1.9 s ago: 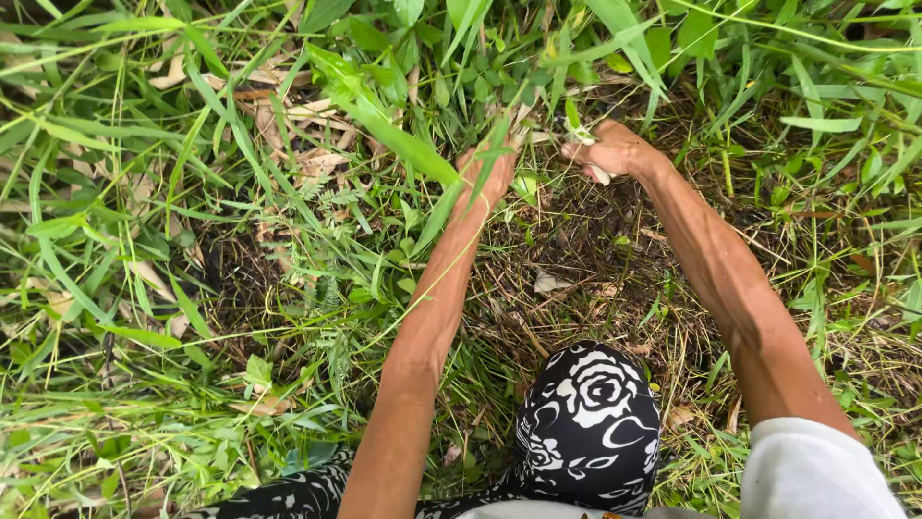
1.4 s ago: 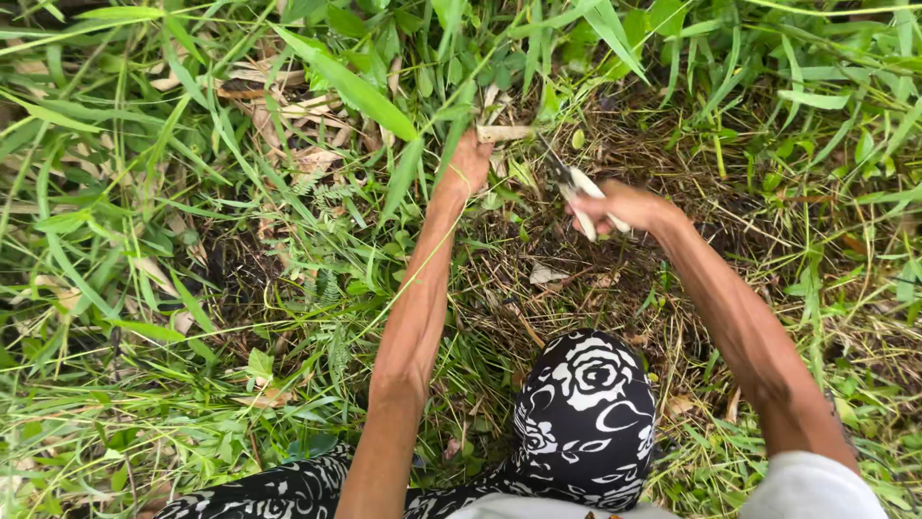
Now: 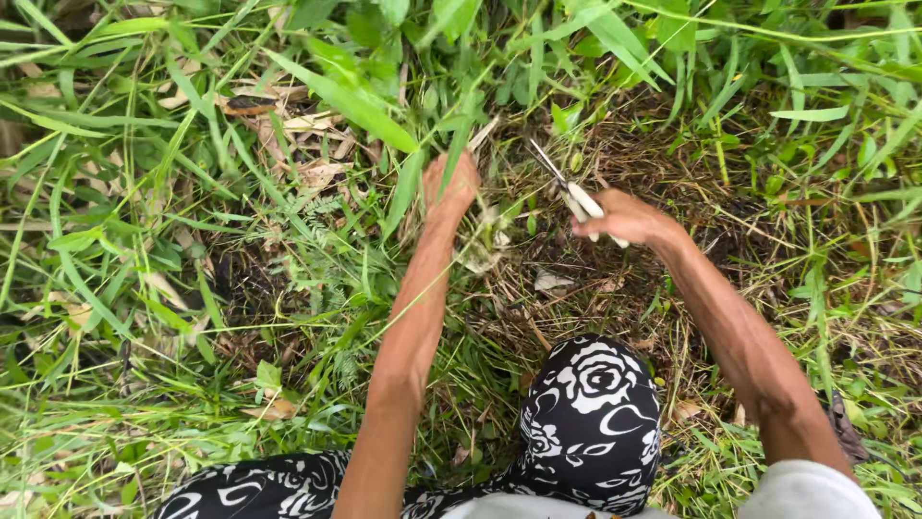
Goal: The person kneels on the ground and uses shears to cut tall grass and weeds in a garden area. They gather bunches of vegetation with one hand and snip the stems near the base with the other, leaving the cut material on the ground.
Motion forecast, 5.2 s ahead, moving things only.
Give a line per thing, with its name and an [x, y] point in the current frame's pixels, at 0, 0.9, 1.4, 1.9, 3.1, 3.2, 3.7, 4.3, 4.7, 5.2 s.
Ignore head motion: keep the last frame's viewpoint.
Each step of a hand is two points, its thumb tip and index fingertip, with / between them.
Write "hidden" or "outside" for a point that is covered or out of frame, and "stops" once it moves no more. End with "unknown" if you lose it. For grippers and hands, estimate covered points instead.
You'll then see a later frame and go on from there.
white-handled garden shears: [568, 192] [563, 183] [560, 229] [521, 153] [544, 287] [574, 285] [615, 229] [565, 218] [548, 225] [545, 243]
bunch of dry leaves and grass: [473, 202] [393, 278] [363, 301] [363, 301] [363, 301] [363, 301] [363, 301] [363, 301] [363, 301] [328, 304]
small tuft of grass stems: hidden hidden hidden hidden hidden hidden [520, 169] [500, 193] [484, 209] [420, 257]
left hand: [467, 165]/[462, 166] [355, 289]/[335, 262] [493, 132]/[489, 127] [463, 145]/[460, 156] [463, 230]/[428, 198] [497, 205]/[462, 190] [529, 191]/[520, 189] [512, 203]/[506, 218] [498, 215]/[493, 231] [436, 292]/[427, 285]
right hand: [577, 233]/[579, 228] [558, 220]/[566, 189] [574, 261]/[585, 249] [519, 184]/[526, 190] [553, 313]/[559, 246] [603, 325]/[609, 286] [630, 282]/[627, 270] [554, 238]/[564, 254] [545, 244]/[554, 257] [545, 273]/[549, 275]

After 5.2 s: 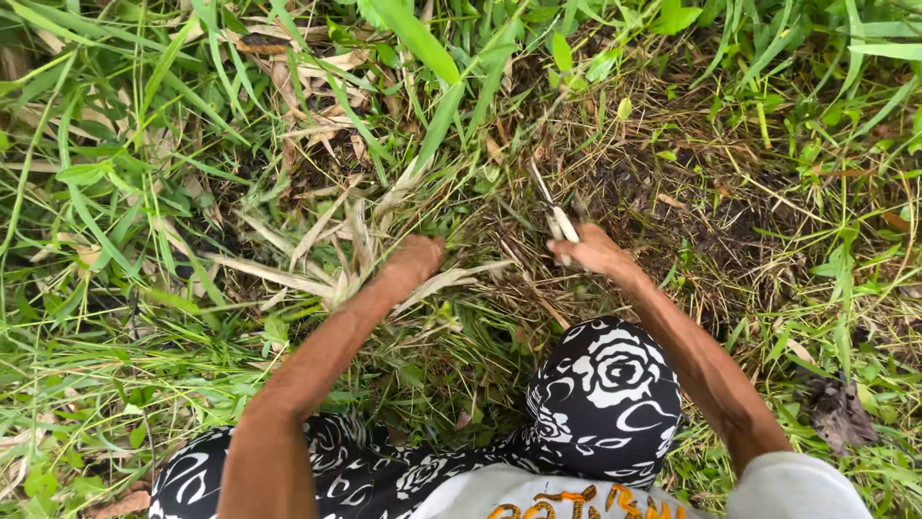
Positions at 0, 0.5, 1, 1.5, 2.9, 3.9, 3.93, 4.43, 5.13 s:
white-handled garden shears: [555, 213] [563, 184] [498, 149] [529, 156] [546, 152] [608, 148] [616, 146] [603, 75] [576, 114]
bunch of long green grass blades: hidden [442, 91] [442, 91] [442, 91] [442, 91] [442, 91] [442, 91] [465, 127] [459, 155]
left hand: [444, 259]/[435, 252] [479, 133]/[477, 108] [452, 152]/[446, 140] [432, 158]/[426, 165] [529, 176]/[523, 165] [517, 184]/[460, 66] [511, 170]/[471, 73] [472, 151]/[493, 159] [462, 171]/[481, 179]
right hand: [553, 243]/[557, 246] [564, 226]/[565, 225] [488, 168]/[507, 179] [529, 178]/[529, 183] [547, 214]/[510, 186] [577, 194]/[574, 162] [583, 193]/[581, 161] [591, 124]/[592, 130] [567, 157]/[570, 149]

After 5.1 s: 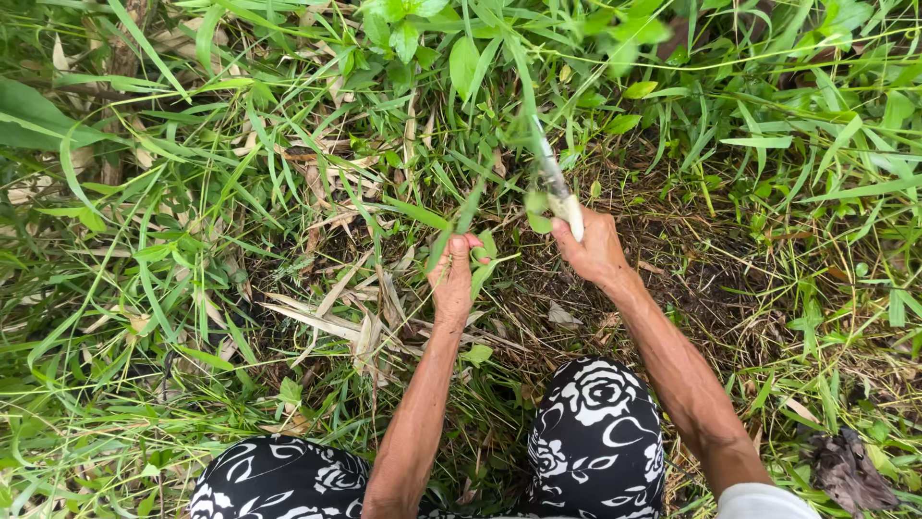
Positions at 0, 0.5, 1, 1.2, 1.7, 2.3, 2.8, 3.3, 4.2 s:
white-handled garden shears: [558, 189] [622, 199] [616, 188] [578, 147] [537, 148] [504, 154] [582, 225] [589, 218] [600, 119]
bunch of long green grass blades: [455, 225] [419, 205] hidden hidden hidden hidden hidden hidden hidden
tall leafy weed stems: hidden [386, 12] [465, 26] [496, 32] [432, 53] [375, 111] hidden hidden hidden
left hand: [458, 239]/[475, 246] [549, 271]/[558, 223] unknown
right hand: [553, 225]/[555, 219] [597, 247]/[583, 213] [609, 232]/[590, 210] [575, 178]/[565, 179] [531, 178]/[520, 188] [498, 183]/[488, 191] [574, 243]/[544, 243] [578, 237]/[549, 242] [591, 174]/[573, 149]

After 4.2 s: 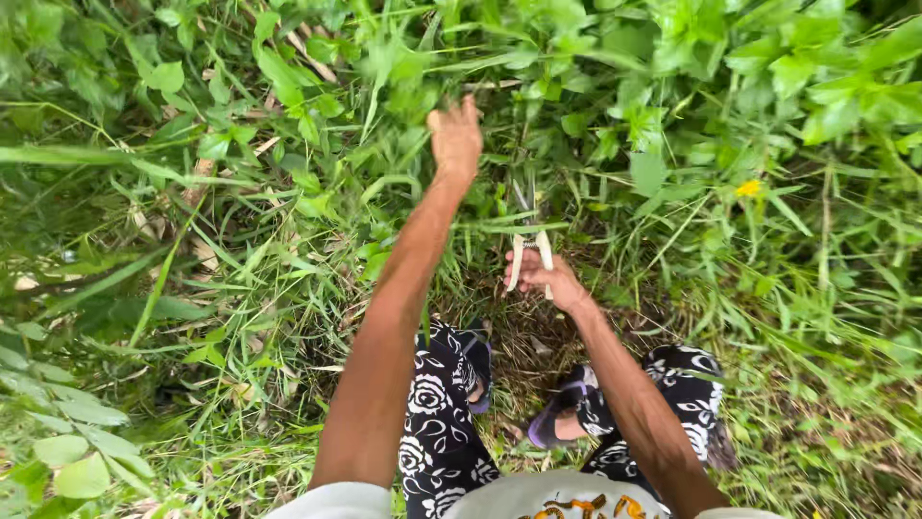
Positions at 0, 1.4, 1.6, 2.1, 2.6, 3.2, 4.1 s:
white-handled garden shears: [529, 232] [485, 245] [495, 247] [472, 241] [462, 237] [470, 241] [502, 223]
bunch of grass and weeds: hidden [420, 219] [411, 215] [416, 218] [415, 239] [427, 240] hidden
left hand: [459, 146]/[470, 106] [436, 248]/[433, 234] [420, 249]/[421, 235] [423, 249]/[423, 235] [425, 251]/[369, 207] [428, 256]/[428, 252] [460, 266]/[470, 176]
right hand: [527, 281]/[510, 257] [487, 277]/[500, 281] [495, 278]/[514, 284] [464, 261]/[476, 272] [461, 265]/[473, 273] [463, 257]/[478, 269] [507, 262]/[501, 239]

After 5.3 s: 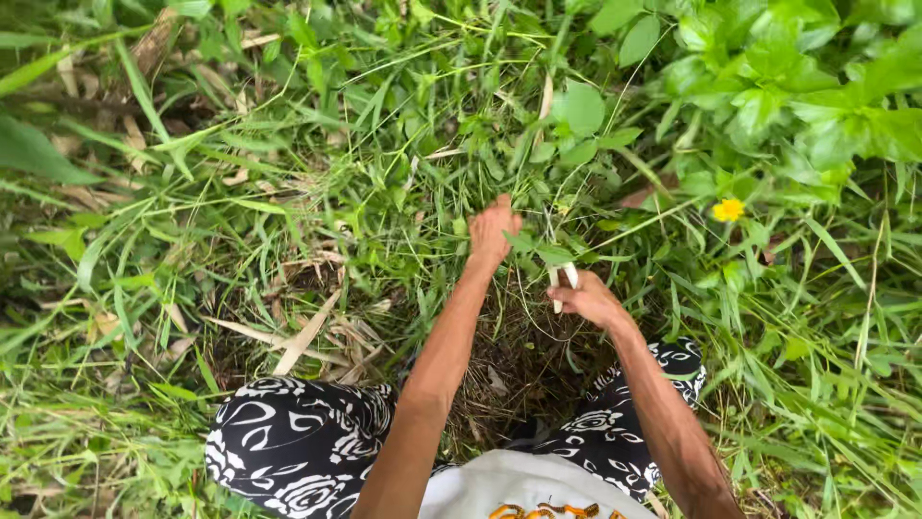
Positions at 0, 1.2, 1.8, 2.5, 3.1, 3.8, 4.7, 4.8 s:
white-handled garden shears: [558, 265] [541, 220] [542, 221] [540, 218] [539, 215] [531, 188] stops
left hand: [513, 217]/[505, 211] [514, 202]/[505, 206] [514, 192]/[508, 202] [508, 191]/[499, 196] [503, 186]/[494, 188] [529, 220]/[514, 211] [512, 252]/[504, 216] [517, 248]/[507, 211]
right hand: [549, 292]/[552, 286] [539, 245]/[539, 251] [530, 245]/[524, 230] [535, 241]/[527, 243] [538, 240]/[534, 248] [524, 214]/[520, 215] [538, 206]/[530, 219] [541, 210]/[531, 215]

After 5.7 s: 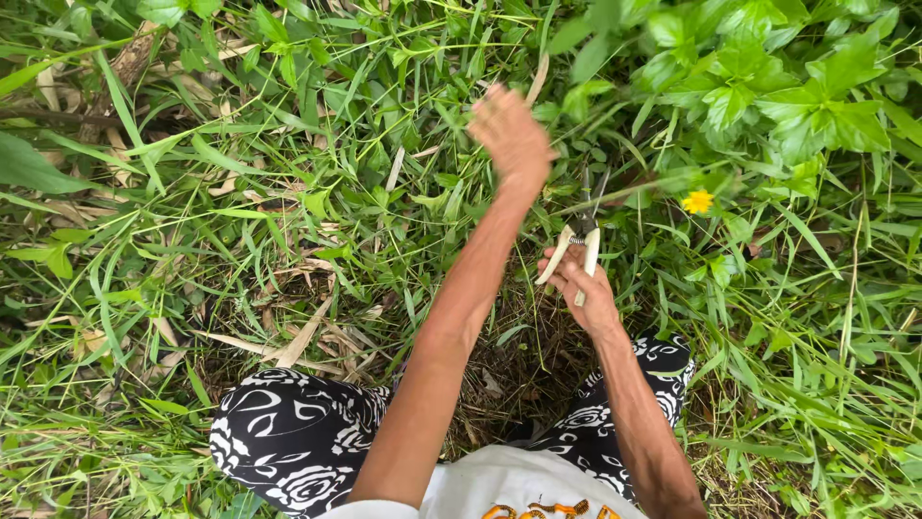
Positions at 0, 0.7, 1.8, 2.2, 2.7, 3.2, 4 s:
white-handled garden shears: [582, 226] [518, 212] [524, 218] [508, 260] [524, 217] [492, 209] [487, 209]
bunch of broad-leaved weeds: hidden [476, 190] [472, 252] [449, 296] [455, 284] stops
left hand: [545, 139]/[512, 100] [488, 214]/[484, 203] [479, 200]/[474, 193] [465, 261]/[438, 234] [458, 151]/[421, 99] [440, 185]/[431, 182] [435, 195]/[422, 185]
right hand: [565, 265]/[555, 243] [521, 244]/[526, 229] [524, 244]/[534, 256] [525, 280]/[536, 281] [518, 264]/[524, 252] [494, 241]/[505, 249] [489, 245]/[493, 244]

